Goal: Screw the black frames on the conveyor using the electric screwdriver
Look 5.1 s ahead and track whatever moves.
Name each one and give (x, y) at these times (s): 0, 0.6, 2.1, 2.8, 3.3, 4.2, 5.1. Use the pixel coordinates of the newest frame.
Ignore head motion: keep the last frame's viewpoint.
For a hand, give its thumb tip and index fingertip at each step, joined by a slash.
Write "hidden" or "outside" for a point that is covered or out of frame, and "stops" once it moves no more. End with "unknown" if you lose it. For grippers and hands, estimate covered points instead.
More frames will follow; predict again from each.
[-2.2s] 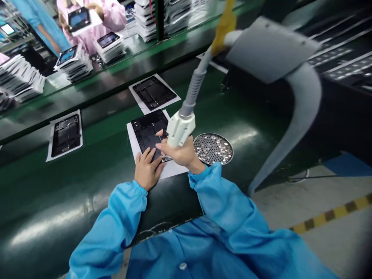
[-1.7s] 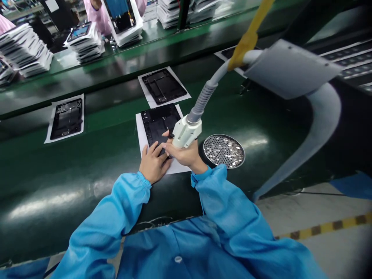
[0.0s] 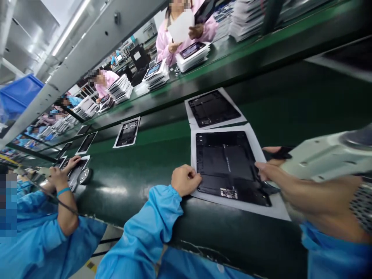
white electric screwdriver: (325, 159) (289, 154) (274, 155) outside outside outside outside
black tablet frame on white sheet: (228, 167) (164, 116) (144, 133) stops
black tablet frame on white sheet: (213, 109) (213, 109) (216, 125) (228, 153) (226, 155) stops
left hand: (199, 175)/(195, 180) (146, 123)/(141, 122) (217, 156)/(220, 156) (225, 183)/(237, 185) (222, 189)/(223, 189) (217, 176)/(215, 175) (234, 175)/(233, 176)
right hand: (259, 159)/(271, 169) (252, 159)/(260, 164) (244, 164)/(246, 159) (349, 143)/outside (318, 147)/(331, 141) (312, 149)/(323, 143) (307, 150)/(332, 148)

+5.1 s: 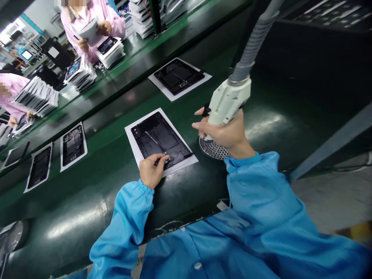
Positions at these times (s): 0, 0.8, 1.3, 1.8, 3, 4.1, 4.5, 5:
white electric screwdriver: (228, 101) (233, 103) (190, 134) (183, 143) (239, 92) (235, 94) (235, 95) (180, 132)
left hand: (167, 156)/(168, 157) (173, 161)/(170, 164) (171, 163)/(170, 165) (169, 163)/(170, 166) (153, 175)/(153, 176) (136, 150)/(131, 160) (137, 152)/(130, 161) (140, 153)/(132, 163)
right hand: (189, 124)/(198, 119) (188, 127)/(197, 119) (161, 151)/(164, 141) (158, 159)/(161, 150) (201, 114)/(206, 107) (200, 115)/(206, 110) (200, 115)/(205, 108) (155, 153)/(158, 143)

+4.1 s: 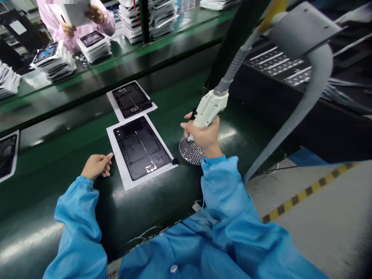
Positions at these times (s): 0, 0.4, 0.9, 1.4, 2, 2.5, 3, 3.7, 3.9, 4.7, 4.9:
white electric screwdriver: (210, 109) (210, 110) (165, 138) (159, 152) (181, 124) (170, 122) (158, 128) (149, 131) (148, 126) (170, 105) (175, 98)
black tablet frame on white sheet: (142, 147) (142, 147) (142, 147) (142, 147) (142, 147) (116, 153) (62, 132) (43, 140) stops
black tablet frame on white sheet: (131, 99) (131, 99) (131, 99) (131, 99) (131, 99) (131, 99) (131, 99) (95, 109) (100, 115) (132, 147) (131, 148)
left hand: (118, 153)/(111, 164) (119, 156)/(110, 165) (122, 156)/(112, 167) (123, 157)/(115, 168) (131, 162)/(120, 174) (93, 163)/(90, 174) (48, 142)/(40, 139) (108, 123)/(110, 122) (115, 127)/(116, 126) (148, 178)/(150, 176) (146, 174)/(146, 171)
right hand: (182, 124)/(187, 119) (182, 123)/(186, 118) (139, 158)/(143, 147) (134, 169)/(137, 162) (155, 139)/(159, 133) (155, 138)/(157, 134) (151, 138)/(153, 135) (148, 141)/(145, 132) (154, 137)/(145, 130) (168, 124)/(163, 114) (157, 127)/(159, 115)

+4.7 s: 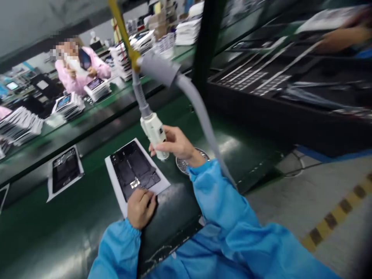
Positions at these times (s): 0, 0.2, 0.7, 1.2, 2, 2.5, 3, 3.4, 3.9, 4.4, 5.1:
white electric screwdriver: (155, 134) (158, 128) (175, 139) (169, 135) (171, 136) (171, 137) (173, 136) (171, 136) (169, 138) stops
left hand: (153, 196)/(155, 194) (151, 192)/(151, 189) (154, 195)/(154, 195) (154, 196)/(154, 195) (154, 197)/(146, 183) (146, 188)/(144, 182) (173, 170)/(173, 170) (156, 179)/(156, 178) (143, 194)/(142, 190) (142, 192)/(141, 189) (148, 200)/(148, 195)
right hand: (153, 149)/(152, 140) (148, 151)/(150, 140) (160, 154)/(163, 147) (151, 151)/(158, 146) (156, 150)/(158, 144) (155, 151)/(157, 145) (154, 154)/(158, 147) (155, 151)/(156, 144) (154, 153)/(156, 147) (153, 154)/(155, 150) (153, 155)/(156, 150)

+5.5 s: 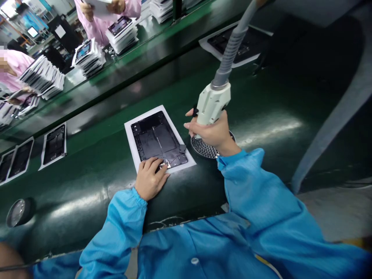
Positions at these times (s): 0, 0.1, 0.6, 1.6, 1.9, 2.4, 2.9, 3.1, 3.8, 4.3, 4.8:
white electric screwdriver: (213, 104) (213, 104) (234, 99) (178, 136) (226, 102) (232, 95) (229, 96) (228, 97) (177, 126) (173, 135) (171, 137)
left hand: (168, 174)/(167, 166) (167, 175)/(167, 167) (165, 163)/(170, 158) (167, 165)/(171, 159) (168, 163)/(170, 157) (165, 161)/(164, 156) (165, 162)/(164, 156) (165, 162)/(164, 157) (167, 163)/(166, 156) stops
right hand: (184, 124)/(189, 118) (183, 124)/(189, 117) (181, 126)/(187, 116) (156, 150)/(157, 143) (181, 127)/(186, 117) (193, 118)/(198, 108) (193, 116)/(197, 108) (192, 117)/(196, 110) (154, 145)/(156, 140) (149, 152)/(152, 142) (150, 154)/(151, 144)

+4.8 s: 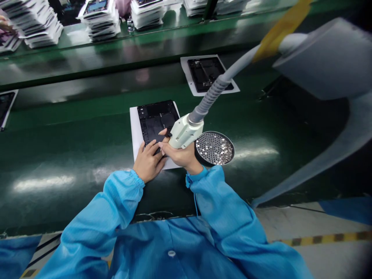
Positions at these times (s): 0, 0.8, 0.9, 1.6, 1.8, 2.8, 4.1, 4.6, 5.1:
white electric screwdriver: (185, 132) (256, 97) (255, 99) (236, 100) (233, 102) (189, 118) (226, 108) (218, 111) (210, 114)
black tablet frame on white sheet: (159, 127) (159, 127) (159, 127) (159, 127) (159, 127) (159, 127) (159, 127) (162, 141) (110, 102)
right hand: (157, 143)/(161, 134) (203, 115)/(212, 106) (205, 115)/(215, 106) (196, 117)/(205, 108) (195, 117)/(203, 110) (161, 133)/(166, 128) (207, 116)/(211, 118) unknown

